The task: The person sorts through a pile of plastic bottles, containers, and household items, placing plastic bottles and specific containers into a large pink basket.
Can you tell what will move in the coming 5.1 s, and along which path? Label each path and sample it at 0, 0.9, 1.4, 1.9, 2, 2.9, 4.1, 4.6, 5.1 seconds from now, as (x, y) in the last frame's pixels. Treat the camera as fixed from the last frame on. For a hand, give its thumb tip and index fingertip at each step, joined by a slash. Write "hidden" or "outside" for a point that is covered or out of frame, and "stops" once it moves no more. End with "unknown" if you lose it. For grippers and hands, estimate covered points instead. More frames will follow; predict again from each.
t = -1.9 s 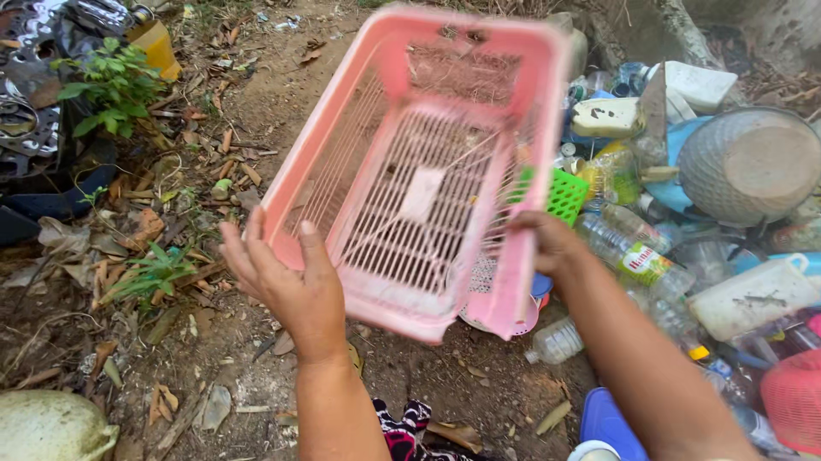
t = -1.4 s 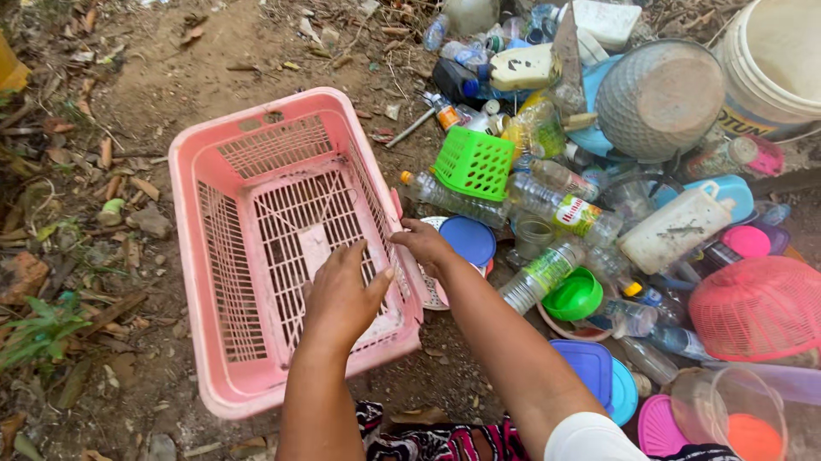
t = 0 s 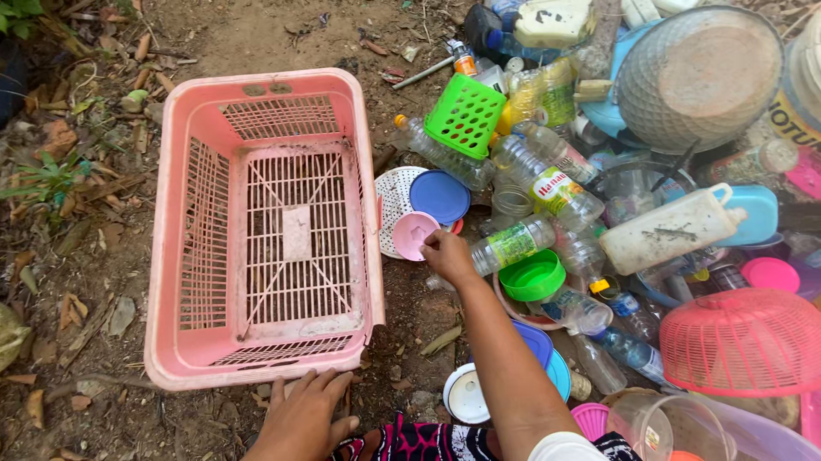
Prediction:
capless clear bottle with green label: (511, 246) (362, 219) (325, 221) (329, 237) (330, 242) (324, 218) stops
yellow-capped bottle with green Hanau label: (546, 182) (546, 182) (552, 175) (549, 179) (549, 180) (359, 229) (281, 249) (273, 241) (276, 239)
unlabeled clear bottle with orange cap: (444, 154) (444, 154) (444, 154) (444, 154) (444, 154) (444, 154) (438, 150) (428, 161) (369, 255)
small green perforated basket: (464, 117) (464, 117) (464, 117) (464, 117) (464, 117) (464, 117) (468, 108) (456, 116) (446, 129)
left hand: (354, 418)/(343, 366) (342, 289)/(309, 267) (329, 277)/(300, 271) (336, 293)/(293, 290) (337, 293)/(291, 296) (317, 285)/(301, 268) (290, 298)/(274, 289) (283, 263)/(255, 250) (317, 278)/(273, 240)
right hand: (419, 248)/(425, 248) (363, 258)/(332, 242) (560, 224)/(606, 185) (558, 226)/(594, 200) (563, 219)/(603, 197) (438, 172)/(433, 165) (447, 194)/(480, 166) (481, 192)/(468, 186) (436, 191)/(423, 174)

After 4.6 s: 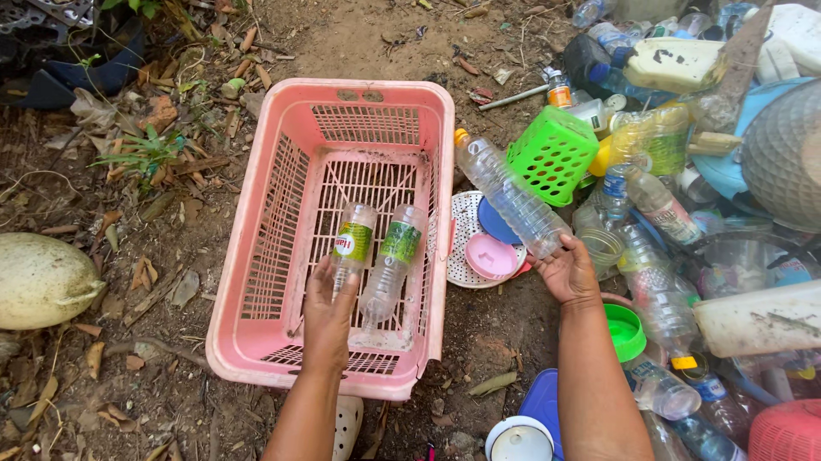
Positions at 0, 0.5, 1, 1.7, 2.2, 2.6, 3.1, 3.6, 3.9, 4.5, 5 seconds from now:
unlabeled clear bottle with orange cap: (511, 195) (446, 290) (414, 272) (417, 273) (419, 249) (421, 227) stops
small green perforated basket: (553, 155) (531, 164) stops
large clear bottle with yellow label and cap: (657, 288) (657, 288) (657, 288) (648, 272) (656, 289) (627, 247) (392, 242) (372, 265) stops
small clear bottle with red and pale green label: (662, 205) (662, 205) (662, 205) (662, 205) (662, 205) (662, 205) (662, 205) (639, 213) (652, 227) (616, 189) (368, 214)
left hand: (356, 278)/(328, 257) (390, 303)/(349, 252) (414, 298)/(384, 267) (419, 341)/(409, 318) (414, 290)/(400, 273) (393, 288)/(382, 276) (364, 259)/(364, 250) (455, 327)/(435, 280) (444, 336)/(441, 287) (444, 339)/(435, 285) (450, 337)/(433, 299)
right hand: (563, 238)/(548, 227) (523, 234)/(508, 210) (513, 242)/(516, 226) (629, 306)/(685, 284) (652, 291)/(714, 277) (636, 266)/(673, 232) (439, 255)/(437, 238) (620, 223)/(633, 216) (588, 213)/(614, 187) (577, 200)/(592, 180) (392, 264)/(388, 247)

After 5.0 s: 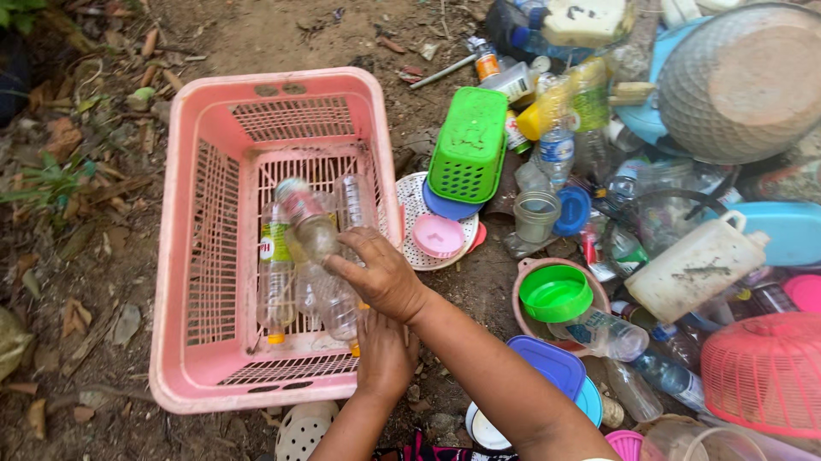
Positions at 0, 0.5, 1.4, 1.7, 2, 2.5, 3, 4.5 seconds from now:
large clear bottle with yellow label and cap: (328, 292) (328, 292) (328, 292) (328, 292) (328, 292) (314, 250) (324, 303) (324, 303)
small clear bottle with red and pale green label: (312, 220) (359, 228) stops
clear water bottle with blue label: (555, 143) (555, 143) (547, 127) (536, 129) (540, 112) (371, 198) (330, 253) (330, 253)
large dirty bottle with green label: (590, 109) (590, 109) (590, 109) (590, 109) (590, 109) (590, 109) (590, 109) (568, 71)
left hand: (415, 334)/(393, 298) (416, 322)/(390, 275) (428, 259)/(433, 229) (432, 256)/(432, 233) (429, 254)/(431, 232) (337, 259)/(319, 249) (399, 257)/(386, 231) (424, 269)/(419, 241)
right hand: (339, 274)/(329, 258) (401, 241)/(398, 229) (532, 159)/(580, 137) (529, 165)/(566, 142) (531, 152)/(564, 128) (386, 208)/(391, 200) (434, 208)/(432, 209) (540, 139)/(571, 119)

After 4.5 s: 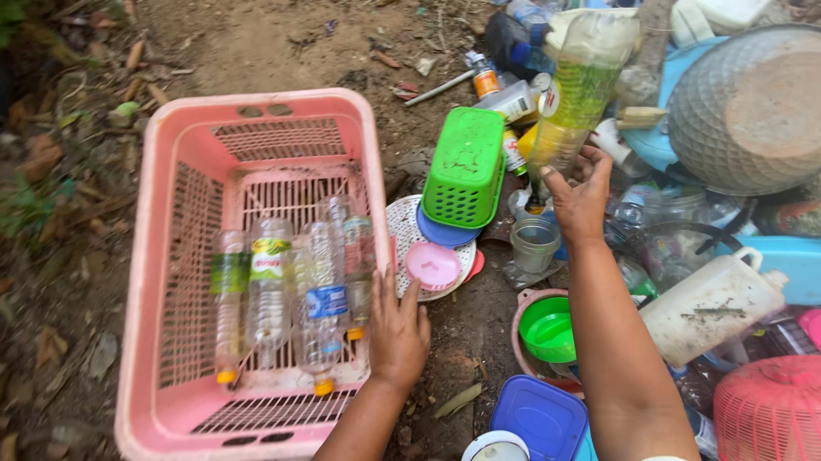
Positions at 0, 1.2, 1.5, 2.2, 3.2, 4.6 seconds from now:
large dirty bottle with green label: (576, 100) (350, 219) stops
wide dimpled clear bottle: hidden (559, 179) (559, 180) (557, 186) (571, 144) (289, 296)
left hand: (420, 310)/(415, 279) (411, 322)/(414, 287) (415, 321)/(416, 291) (415, 324)/(418, 295) (425, 332)/(414, 289) (406, 306)/(380, 268)
right hand: (545, 171)/(579, 150) (568, 190)/(581, 184) (552, 202)/(577, 188) (560, 193)/(580, 188) (583, 163)/(588, 164) (451, 298)/(450, 281)

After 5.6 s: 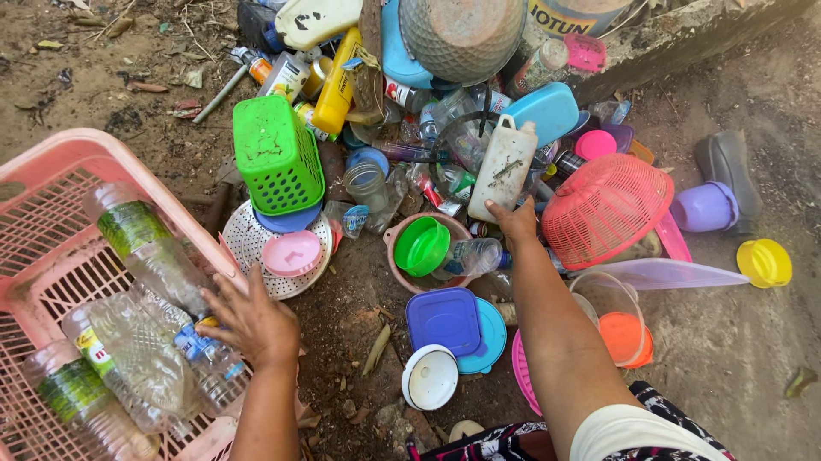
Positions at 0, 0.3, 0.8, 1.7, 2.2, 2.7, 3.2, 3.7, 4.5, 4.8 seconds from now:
dirty white jerry can: (503, 170) (500, 177) (491, 185) (441, 156) (359, 223) (356, 229) stops
black metal stove burner ring: (475, 145) (475, 145) (475, 145) (475, 145) (475, 145) (490, 154) (470, 160) (350, 214) (324, 272) (324, 272)
left hand: (272, 303)/(253, 265) (272, 300)/(255, 267) (274, 299)/(258, 268) (276, 300)/(259, 269) (276, 298)/(256, 266) (278, 299)/(259, 268) (276, 299)/(255, 270) (271, 299)/(255, 271) (289, 299)/(275, 271) (289, 298)/(276, 275)
right hand: (487, 203)/(527, 193) (482, 201)/(512, 196) (489, 192)/(500, 184) (445, 163)/(476, 157) (423, 183)/(427, 185) (514, 154)/(543, 134) (495, 152)/(504, 143) (405, 195)/(405, 189) (474, 202)/(487, 194) (464, 225)/(486, 198)

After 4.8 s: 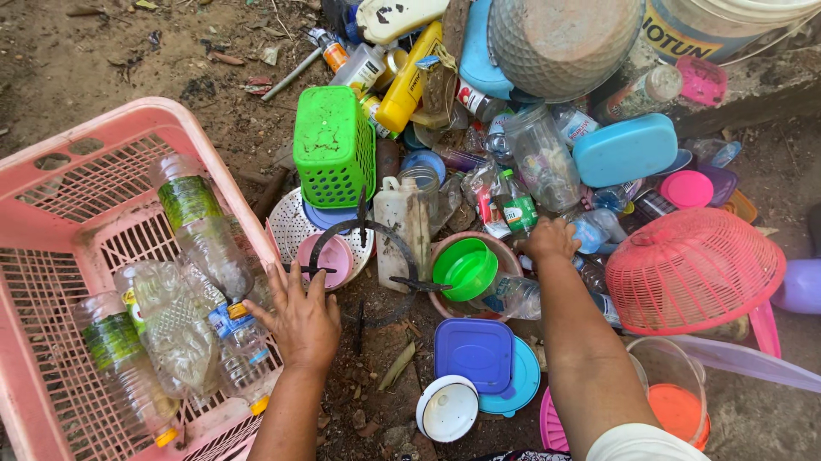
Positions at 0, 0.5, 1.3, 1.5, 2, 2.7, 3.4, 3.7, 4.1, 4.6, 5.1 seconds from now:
green-capped Fitri bottle: (518, 211) (518, 209) (246, 275) (190, 293) (178, 341) stops
clear cylindrical plastic jar: (541, 159) (541, 159) (541, 159) (541, 159) (541, 159) (513, 196) (398, 156) (193, 262) (150, 279) (140, 229) (140, 229)
left hand: (330, 299)/(320, 274) (329, 301)/(319, 276) (293, 306)/(233, 283) (233, 318)/(181, 310) (353, 304)/(337, 268) (351, 305)/(340, 277) (307, 283)/(289, 262) (212, 321)/(160, 309) (167, 316)/(86, 320) (315, 286)/(286, 259) (318, 302)/(307, 264)
right hand: (515, 246)/(543, 220) (518, 229)/(548, 204) (283, 255)/(299, 205) (258, 320)/(264, 260) (414, 225)/(415, 210) (513, 237)/(551, 206) (421, 191)/(410, 180) (234, 296)/(245, 263) (268, 309)/(266, 282) (382, 230)/(379, 219) (606, 185)/(627, 180)

